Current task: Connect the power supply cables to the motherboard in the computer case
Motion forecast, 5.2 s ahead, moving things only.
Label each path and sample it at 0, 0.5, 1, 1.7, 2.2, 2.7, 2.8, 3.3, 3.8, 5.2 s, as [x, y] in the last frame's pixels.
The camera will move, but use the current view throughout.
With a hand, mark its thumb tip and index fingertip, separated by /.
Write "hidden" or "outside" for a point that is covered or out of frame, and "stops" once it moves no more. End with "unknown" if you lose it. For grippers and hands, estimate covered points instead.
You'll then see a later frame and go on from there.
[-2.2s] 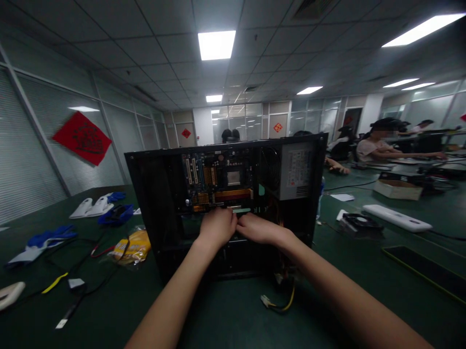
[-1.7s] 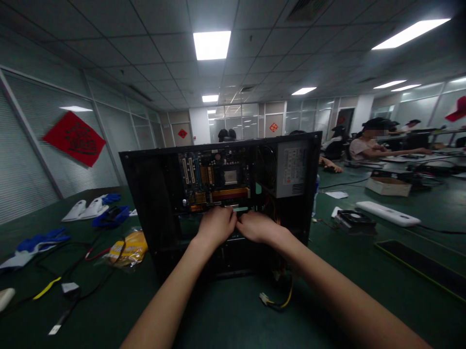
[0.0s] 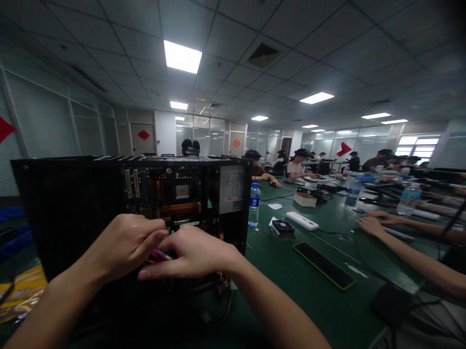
multicolored power cable bundle with black 24-pin connector: [159, 253] [170, 191] [164, 197] [170, 197] [170, 195] [172, 200] [171, 200] [173, 200] [170, 201] [176, 199]
left hand: [167, 233]/[149, 251] [147, 202]/[149, 200] [155, 209]/[167, 210] [159, 201]/[170, 196] [167, 203]/[165, 184] [165, 204]/[168, 184] [168, 206]/[170, 186] [173, 211]/[170, 187] [166, 214]/[165, 195] [169, 211]/[171, 184]
right hand: [134, 284]/[167, 272] [171, 202]/[168, 214] [157, 205]/[162, 227] [167, 196]/[165, 240] [159, 197]/[164, 222] [162, 194]/[172, 220] [168, 191]/[175, 223] [174, 188]/[157, 217] [167, 192]/[167, 221] [166, 193]/[170, 215]

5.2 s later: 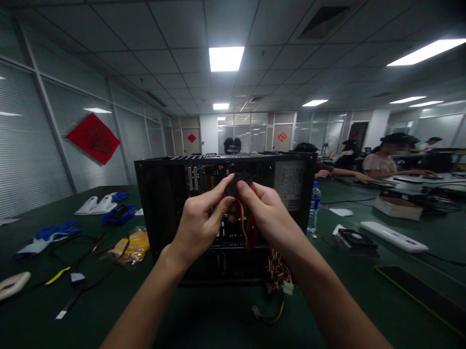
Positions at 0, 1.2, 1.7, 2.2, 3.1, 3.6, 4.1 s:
multicolored power cable bundle with black 24-pin connector: [240, 189] [224, 214] [227, 224] stops
left hand: [234, 199]/[232, 176] [216, 200]/[215, 191] [227, 236]/[223, 235] [228, 230]/[222, 232] [227, 229]/[224, 228] [228, 229]/[223, 230] [226, 227]/[221, 227]
right hand: [235, 182]/[234, 202] [226, 200]/[224, 204] [224, 211]/[223, 214] [225, 210]/[226, 212] [225, 211]/[225, 214] [225, 211]/[226, 214] [233, 209]/[230, 214]

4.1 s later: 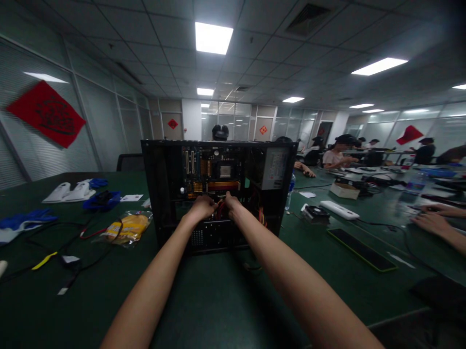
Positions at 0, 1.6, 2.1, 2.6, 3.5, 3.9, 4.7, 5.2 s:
left hand: [220, 206]/[215, 207] [219, 207]/[215, 207] [220, 206]/[215, 208] [221, 204]/[216, 206] [215, 216]/[222, 212] [215, 215]/[221, 212] [215, 212]/[220, 211] [217, 202]/[215, 207]

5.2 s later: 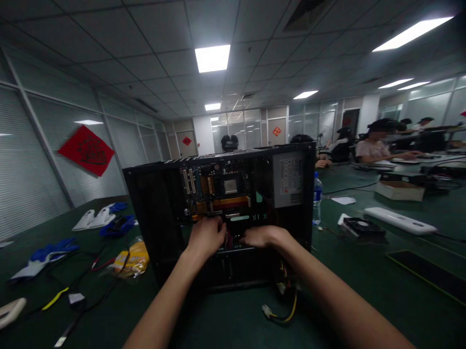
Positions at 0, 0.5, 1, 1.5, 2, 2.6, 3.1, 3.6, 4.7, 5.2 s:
multicolored power cable bundle with black 24-pin connector: [227, 236] [227, 231] [215, 239] [216, 211] [240, 166] [240, 173] [247, 176] [252, 182] [255, 183] [249, 183]
left hand: [223, 224]/[222, 231] [225, 219]/[225, 228] [208, 199]/[208, 235] [202, 169]/[215, 193] [235, 168]/[244, 209] [230, 170]/[234, 207] [261, 188]/[266, 184] [295, 209]/[274, 186] [290, 204]/[274, 187] [290, 203]/[264, 179]
right hand: [241, 242]/[244, 248] [229, 222]/[234, 233] [218, 228]/[233, 243] [204, 233]/[225, 241] [245, 157]/[243, 204] [252, 160]/[235, 217] [268, 171]/[258, 217] [273, 172]/[255, 213] [251, 194]/[227, 207] [258, 183]/[253, 224]

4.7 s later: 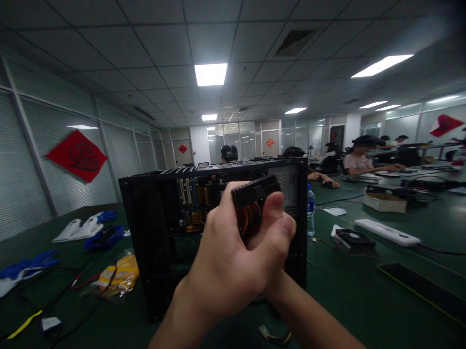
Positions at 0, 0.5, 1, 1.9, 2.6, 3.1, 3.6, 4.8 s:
multicolored power cable bundle with black 24-pin connector: [253, 197] [249, 197] [237, 187] [247, 191] [225, 227] [230, 236] stops
left hand: [288, 219]/[272, 201] [288, 218]/[262, 193] [244, 196]/[247, 178] [220, 202]/[219, 224] [225, 231]/[219, 232] [228, 237]/[222, 241] [229, 233]/[223, 238] [230, 234]/[225, 237]
right hand: [250, 207]/[225, 219] [258, 198]/[252, 238] [248, 181]/[256, 225] [267, 173]/[239, 205] [220, 211]/[226, 225] [229, 225]/[235, 236] [228, 224]/[234, 235] [232, 233]/[229, 236]

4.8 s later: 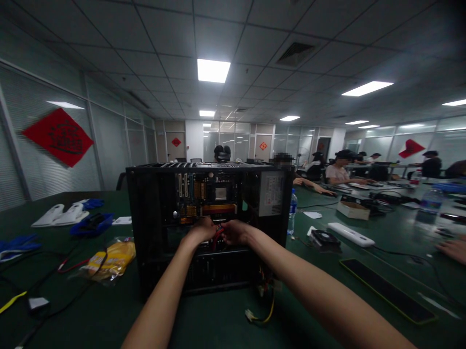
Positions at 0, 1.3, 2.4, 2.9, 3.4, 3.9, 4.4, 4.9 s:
multicolored power cable bundle with black 24-pin connector: [218, 232] [217, 225] [217, 232] [220, 235] [220, 238] [215, 232] [221, 224] [225, 223]
left hand: [220, 228]/[215, 230] [225, 233]/[215, 236] [216, 235]/[214, 235] [217, 240]/[216, 237] [218, 232]/[215, 237] [216, 212]/[219, 222] [216, 199]/[213, 224] [223, 198]/[225, 208]
right hand: [223, 227]/[220, 229] [220, 216]/[222, 228] [214, 220]/[216, 232] [215, 221]/[217, 233] [224, 246]/[225, 248] [216, 217]/[215, 229] [230, 197]/[226, 226] [219, 238]/[234, 255]

